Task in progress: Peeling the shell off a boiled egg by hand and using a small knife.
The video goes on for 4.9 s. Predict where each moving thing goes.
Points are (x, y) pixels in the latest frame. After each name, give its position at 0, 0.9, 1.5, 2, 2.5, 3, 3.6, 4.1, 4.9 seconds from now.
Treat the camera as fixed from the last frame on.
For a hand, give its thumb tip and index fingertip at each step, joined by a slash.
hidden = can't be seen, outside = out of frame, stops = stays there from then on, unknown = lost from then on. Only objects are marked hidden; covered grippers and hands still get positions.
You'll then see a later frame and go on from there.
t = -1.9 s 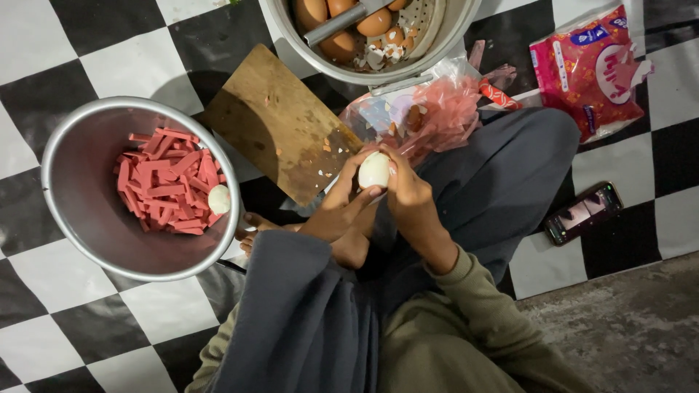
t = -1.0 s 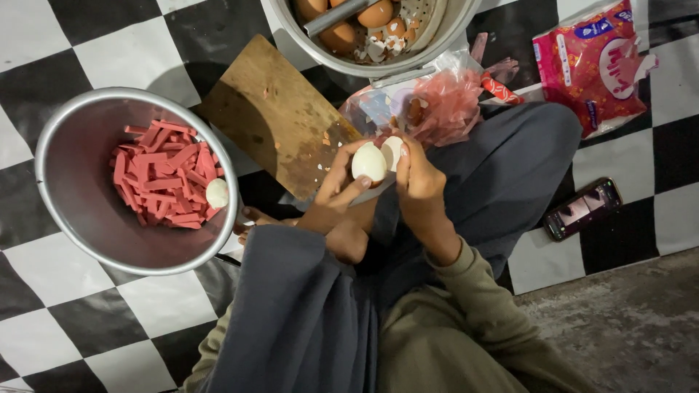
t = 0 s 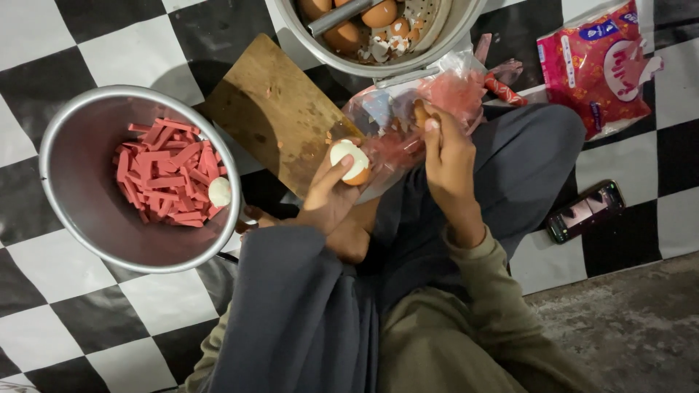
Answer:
partly peeled white boiled egg: (351, 163) (369, 162) stops
left hand: (350, 157)/(357, 142) (373, 170)/(368, 147) (380, 172)/(372, 151) (378, 174)/(368, 147) (375, 172)/(366, 147) (381, 177)/(367, 145) (377, 175)/(363, 147) (377, 177)/(363, 149) (381, 178)/(367, 143)
right hand: (428, 119)/(422, 102) (377, 176)/(373, 141) (385, 172)/(376, 132) (390, 168)/(378, 133) (391, 162)/(372, 134) (378, 164)/(380, 127) (387, 159)/(383, 134) (385, 155)/(375, 139) (410, 140)/(411, 114)

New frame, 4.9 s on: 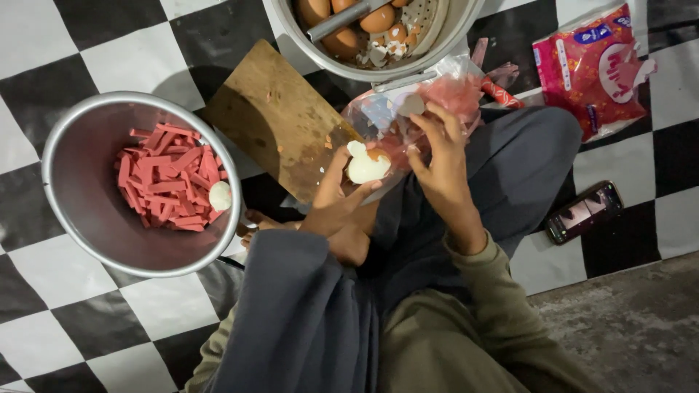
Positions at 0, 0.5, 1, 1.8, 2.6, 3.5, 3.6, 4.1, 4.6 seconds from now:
left hand: (382, 181)/(368, 147) (373, 180)/(361, 148) (374, 179)/(364, 147) (373, 171)/(357, 134) (372, 170)/(355, 135) (374, 175)/(361, 137) (374, 178)/(362, 141) (382, 179)/(374, 149) (380, 181)/(366, 146)
right hand: (410, 143)/(411, 117) (388, 158)/(391, 144) (388, 154)/(386, 152) (369, 168)/(379, 146) (382, 161)/(377, 145) (393, 156)/(393, 144) (405, 146)/(403, 137) (384, 173)/(386, 146) (380, 167)/(382, 151)

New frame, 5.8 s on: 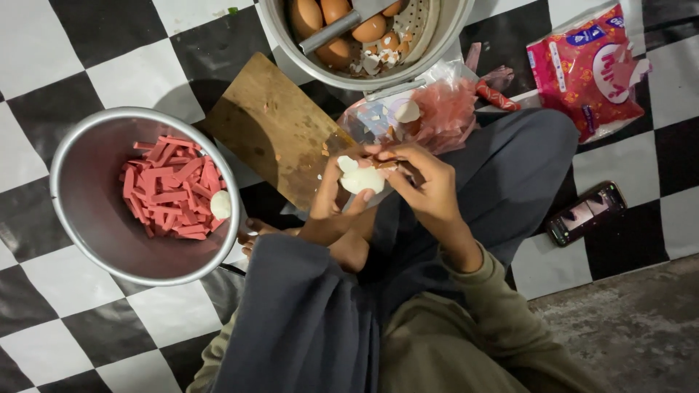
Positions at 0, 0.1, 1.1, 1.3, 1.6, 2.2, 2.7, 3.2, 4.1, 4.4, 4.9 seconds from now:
partly peeled white boiled egg: (363, 179) (359, 180) (341, 175) (345, 185) (336, 192) (194, 193) (196, 185) (209, 177) (215, 186) stops
brown boiled egg: hidden hidden outside outside outside outside outside (320, 43) (336, 157) (338, 154) (331, 157)
left hand: (375, 190)/(369, 165) (370, 190)/(366, 169) (324, 173)/(326, 159) (305, 160)/(333, 166) (305, 155)/(325, 179) (155, 174)/(173, 168) (195, 183)/(196, 183) (201, 185)/(196, 170) (255, 200)/(266, 183) (257, 200)/(270, 186) (254, 203)/(270, 189)
right hand: (384, 165)/(382, 159) (376, 168)/(376, 160) (414, 149)/(412, 134) (418, 148)/(419, 129) (432, 138)/(423, 130) (433, 135)/(432, 115) (403, 91)/(415, 102) outside (338, 170)/(328, 139) (342, 171)/(326, 131) (330, 176)/(321, 135)

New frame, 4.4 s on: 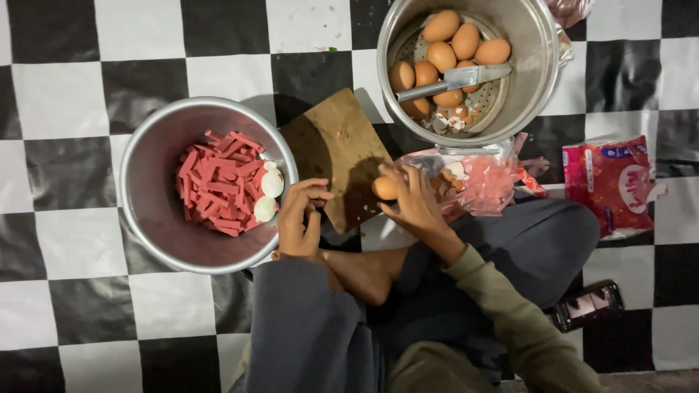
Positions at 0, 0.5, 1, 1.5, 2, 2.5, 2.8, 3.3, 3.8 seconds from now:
brown boiled egg: (386, 188) (381, 188) (380, 188) (381, 191) (378, 192) (392, 199) (434, 204) (457, 230) (450, 239)
left hand: (311, 206)/(331, 197) (309, 208)/(332, 199) (307, 209)/(333, 203) (304, 213)/(331, 206) (305, 211)/(330, 206) (385, 222)/(379, 186) (420, 206)/(432, 185) (459, 235)/(465, 213) (453, 264)/(451, 222)
right hand: (380, 204)/(382, 165) (371, 205)/(378, 167) (377, 205)/(381, 170) (373, 206)/(374, 170) (372, 203)/(376, 174) (379, 216)/(402, 177) (424, 229)/(450, 187) (466, 243)/(466, 208) (460, 247)/(456, 216)

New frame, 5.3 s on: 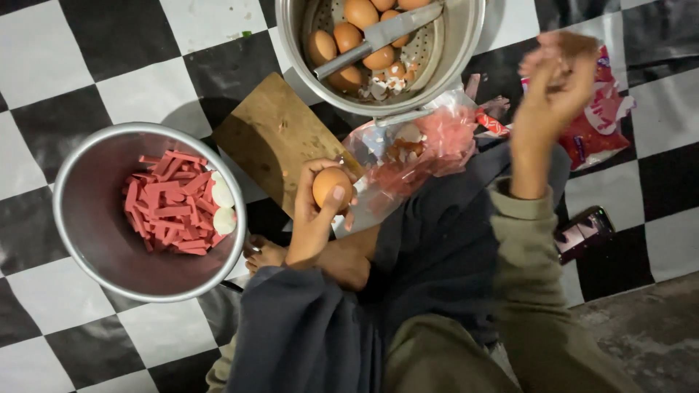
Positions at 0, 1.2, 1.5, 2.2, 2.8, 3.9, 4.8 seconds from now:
brown boiled egg: (332, 189) (347, 192) (350, 193) (354, 196) (360, 196) (363, 196) (370, 198)
small knife with red handle: (491, 123) (560, 106) (387, 201) (374, 211) (389, 209) (399, 226) (413, 225)
left hand: (341, 191)/(335, 166) (319, 183)/(356, 165) (315, 182)/(360, 166) (332, 191)/(363, 167) (350, 204)/(356, 175) (362, 221)/(347, 157) (366, 226)/(351, 163)
right hand: (545, 54)/(550, 34) (547, 131)/(523, 121) (391, 221)/(383, 218) (366, 226)/(371, 218) (390, 229)/(385, 220) (407, 245)/(397, 235) (416, 248)/(411, 220)

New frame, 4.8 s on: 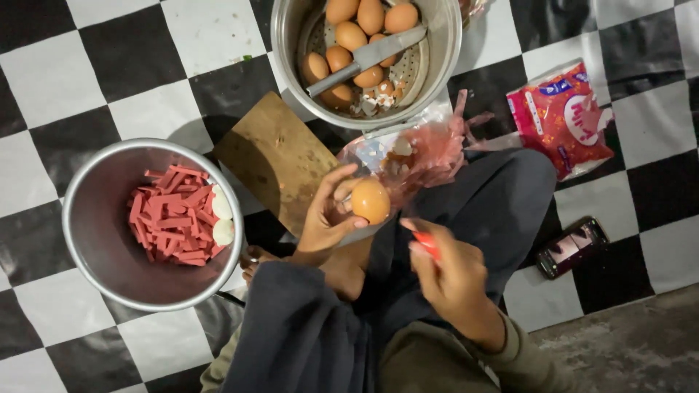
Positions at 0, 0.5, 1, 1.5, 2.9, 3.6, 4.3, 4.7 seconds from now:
brown boiled egg: (370, 201) (370, 204) (364, 202) (363, 203) (367, 208) (353, 204) (355, 198) (362, 200)
small knife with red handle: (412, 224) (397, 217) (457, 231) (445, 241) (413, 228) (380, 237) (402, 245) (382, 222)
left hand: (367, 228)/(353, 167) (360, 222)/(359, 181) (353, 217)/(354, 170) (357, 222)/(356, 170) (364, 231)/(366, 179) (339, 200)/(357, 182) (310, 187)/(354, 177) (318, 186)/(359, 180)
right hand: (415, 246)/(410, 219) (397, 240)/(399, 228) (445, 235)/(431, 235) (438, 249)/(426, 229) (414, 247)/(408, 227) (381, 250)/(381, 237) (393, 256)/(387, 235) (380, 238)/(383, 225)

